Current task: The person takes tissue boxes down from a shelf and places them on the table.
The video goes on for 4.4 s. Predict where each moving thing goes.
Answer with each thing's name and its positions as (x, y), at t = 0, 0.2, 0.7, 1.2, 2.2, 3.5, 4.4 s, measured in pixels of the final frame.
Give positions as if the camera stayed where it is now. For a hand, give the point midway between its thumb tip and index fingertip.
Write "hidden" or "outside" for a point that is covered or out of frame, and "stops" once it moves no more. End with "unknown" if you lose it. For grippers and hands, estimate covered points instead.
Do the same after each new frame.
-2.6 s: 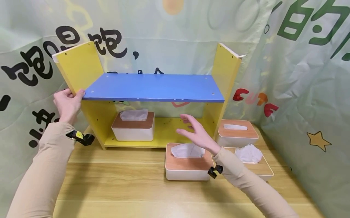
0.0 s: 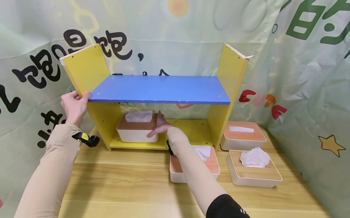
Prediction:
white tissue box with wooden lid: (138, 127) (138, 127) (137, 127) (133, 125) (135, 124) (133, 128) (132, 135)
right hand: (155, 123) (155, 123) (154, 121) (148, 117) (150, 114) (152, 119) (153, 127)

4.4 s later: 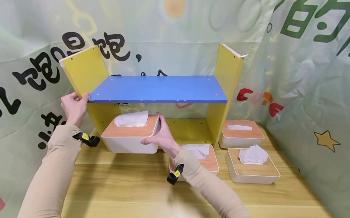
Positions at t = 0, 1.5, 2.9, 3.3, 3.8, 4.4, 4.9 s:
white tissue box with wooden lid: (131, 134) (129, 150) (130, 157) (130, 158) (129, 160) stops
right hand: (152, 126) (150, 144) (148, 152) (147, 153) (147, 154) (147, 155) (150, 156)

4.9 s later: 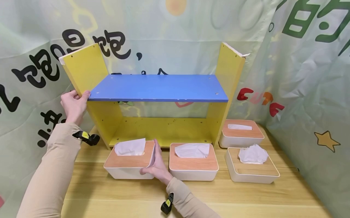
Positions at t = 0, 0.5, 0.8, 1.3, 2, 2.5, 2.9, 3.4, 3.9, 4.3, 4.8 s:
right hand: (150, 155) (153, 156) (154, 157) (155, 157) (155, 157) (155, 157) (155, 156) (157, 151) (158, 141) (165, 136) (180, 132)

